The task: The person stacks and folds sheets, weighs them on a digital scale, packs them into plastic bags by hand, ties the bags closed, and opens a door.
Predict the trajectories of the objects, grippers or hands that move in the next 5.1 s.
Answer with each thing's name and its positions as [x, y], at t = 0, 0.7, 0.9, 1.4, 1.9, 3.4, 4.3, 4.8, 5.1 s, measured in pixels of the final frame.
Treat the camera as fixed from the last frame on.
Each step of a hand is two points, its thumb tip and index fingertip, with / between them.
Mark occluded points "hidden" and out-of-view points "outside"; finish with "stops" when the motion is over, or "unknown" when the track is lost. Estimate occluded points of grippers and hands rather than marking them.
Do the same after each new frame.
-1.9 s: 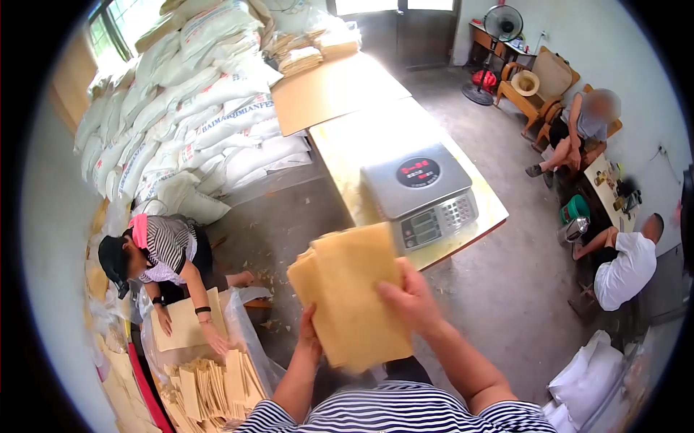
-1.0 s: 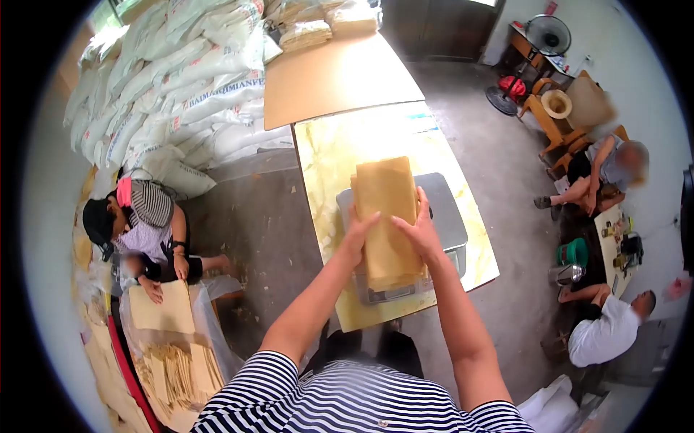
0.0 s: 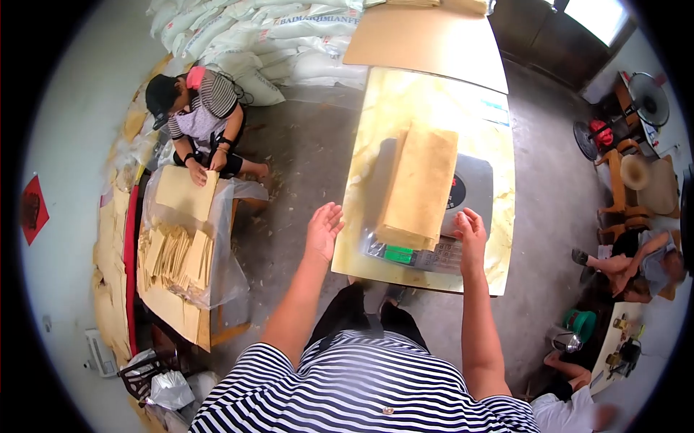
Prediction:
smaller stack of folded tan sheets: [198, 259] [198, 259] [198, 259] [198, 259] [207, 257] [214, 254] [478, 217] [475, 203] [467, 191]
left hand: [325, 207]/[332, 205] [266, 242]/[269, 241] [225, 256]/[227, 255] [193, 266]/[191, 262] [199, 263]/[197, 255] [199, 244]/[216, 242] [458, 240]/[466, 192] [366, 188]/[371, 172] [323, 209]/[326, 200]
right hand: [463, 215]/[464, 209] [300, 217]/[298, 206] [230, 256]/[229, 252] [208, 287]/[209, 281] [220, 266]/[225, 266] [215, 234]/[224, 235] [479, 232]/[496, 214] [479, 207]/[499, 197] [493, 218]/[511, 214]

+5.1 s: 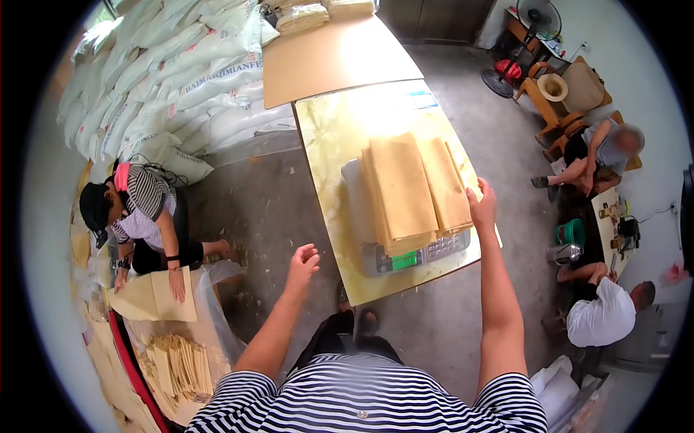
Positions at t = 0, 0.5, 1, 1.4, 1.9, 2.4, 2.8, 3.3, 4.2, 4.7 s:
folded tan sheet: [164, 369] [164, 369] [164, 369] [164, 369] [164, 369] [164, 368] [141, 364] [214, 291] [402, 188] [402, 188]
left hand: [318, 255]/[314, 245] [328, 274]/[326, 266] [314, 290]/[312, 283] [312, 300]/[311, 293] [220, 342]/[215, 339] [168, 368]/[164, 363] [141, 371]/[140, 366] [197, 317]/[196, 303] [246, 311]/[247, 304] [252, 313]/[253, 306]
right hand: [468, 190]/[479, 179] [438, 204]/[451, 191] [435, 206]/[447, 200] [451, 192]/[453, 177] [302, 320]/[297, 315] [212, 351]/[211, 348] [200, 355]/[201, 349] [238, 312]/[237, 301] [435, 190]/[444, 178] [427, 198]/[431, 187]

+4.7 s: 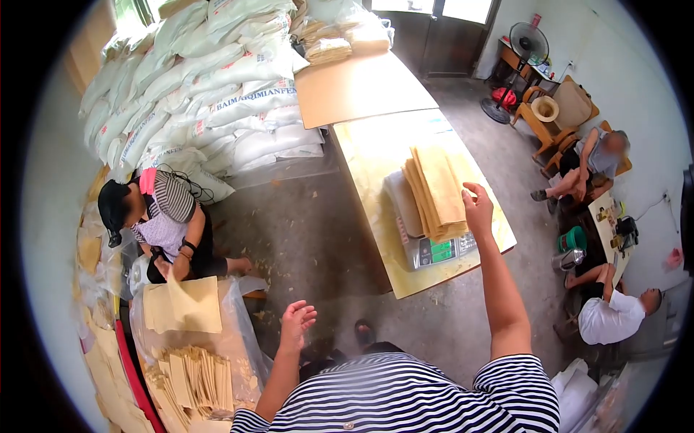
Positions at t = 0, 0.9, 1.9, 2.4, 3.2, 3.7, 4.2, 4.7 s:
long thin tan sheet: outside outside outside outside [209, 432] outside outside outside
left hand: [304, 308]/[304, 303] [213, 382]/[213, 381] outside outside outside outside outside outside
right hand: [464, 192]/[466, 184] [259, 337]/[258, 335] [242, 419]/[241, 417] outside outside outside outside outside

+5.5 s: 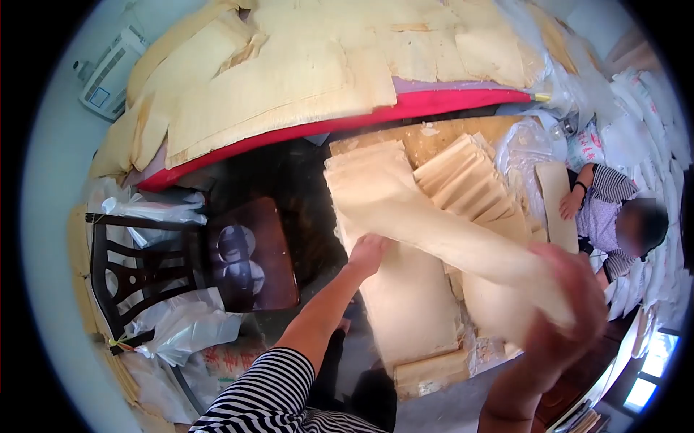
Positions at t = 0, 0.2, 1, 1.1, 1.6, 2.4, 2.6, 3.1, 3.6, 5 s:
long thin tan sheet: [450, 238] [473, 248] [416, 327] [429, 345] [419, 330] [427, 333] [427, 332] [431, 326] [417, 301] [431, 350]
left hand: [380, 251]/[388, 240] [375, 229]/[380, 211] [349, 272]/[350, 263] [357, 291]/[358, 283] [352, 284]/[342, 273] [437, 300]/[447, 296] [439, 305]/[445, 304] [397, 336]/[402, 336] [410, 257]/[408, 256] [413, 338]/[415, 332]
right hand: [547, 286]/[547, 255] [609, 317]/[618, 313] [453, 417]/[449, 411] [463, 422]/[461, 416] [422, 374]/[431, 362] [432, 328]/[446, 314] [437, 326]/[449, 313] [424, 328]/[444, 316] [413, 333]/[434, 316] [435, 378]/[447, 379]

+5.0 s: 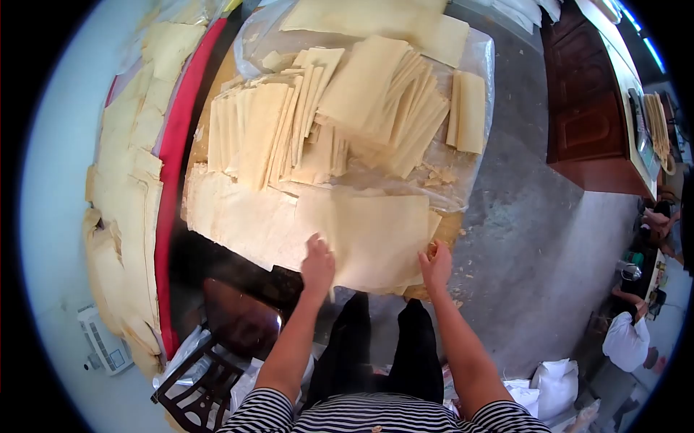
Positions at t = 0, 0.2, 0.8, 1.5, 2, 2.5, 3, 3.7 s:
long thin tan sheet: [374, 240] [382, 242] [361, 241] [360, 239] [373, 251] [509, 281] [630, 265] [665, 172]
left hand: [331, 254]/[325, 249] [362, 250]/[361, 242] [346, 246]/[344, 230] [341, 246]/[337, 223] [363, 248]/[366, 236] [504, 247]/[505, 237] [642, 218]/[637, 224] [668, 137]/[665, 133]
right hand: [423, 254]/[437, 242] [421, 252]/[433, 246] [362, 256]/[368, 232] [382, 256]/[400, 231] [353, 290]/[369, 261] [496, 299]/[487, 289] [616, 302]/[610, 290] [657, 204]/[654, 202]

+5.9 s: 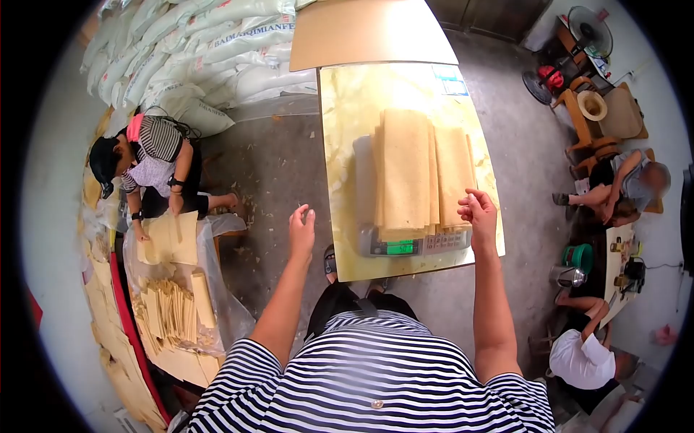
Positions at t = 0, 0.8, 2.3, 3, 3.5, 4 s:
left hand: [310, 212]/[307, 208] [312, 205]/[308, 199] [256, 317]/[254, 314] outside outside outside
right hand: [471, 194]/[467, 191] [491, 184]/[487, 178] [178, 342]/[178, 342] outside outside outside

